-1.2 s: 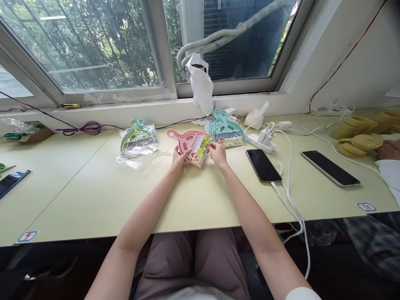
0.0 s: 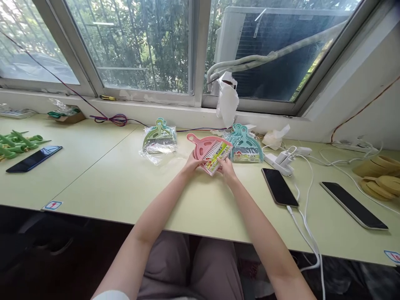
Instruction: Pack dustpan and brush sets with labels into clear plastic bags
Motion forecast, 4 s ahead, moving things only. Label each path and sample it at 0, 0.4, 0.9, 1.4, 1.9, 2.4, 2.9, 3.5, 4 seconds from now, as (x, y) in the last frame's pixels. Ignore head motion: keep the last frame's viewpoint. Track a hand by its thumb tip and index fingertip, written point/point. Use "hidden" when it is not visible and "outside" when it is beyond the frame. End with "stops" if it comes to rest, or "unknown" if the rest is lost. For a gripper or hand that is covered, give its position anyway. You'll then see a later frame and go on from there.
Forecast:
pink dustpan and brush set: (211, 152) (212, 151) (204, 158) (212, 155) (209, 153) (209, 154) (209, 156) (209, 155) (211, 153)
clear plastic bag: (157, 152) (157, 152) (159, 139) (172, 137) (184, 132) (172, 141) (170, 142) (187, 133) (179, 135)
left hand: (210, 162)/(205, 148) (186, 151)/(186, 144) (169, 144)/(169, 145) (177, 144)/(176, 144) (192, 146)/(189, 142) (186, 148)/(177, 141) (179, 148)/(182, 146) (192, 146)/(184, 135) (178, 143)/(163, 142)

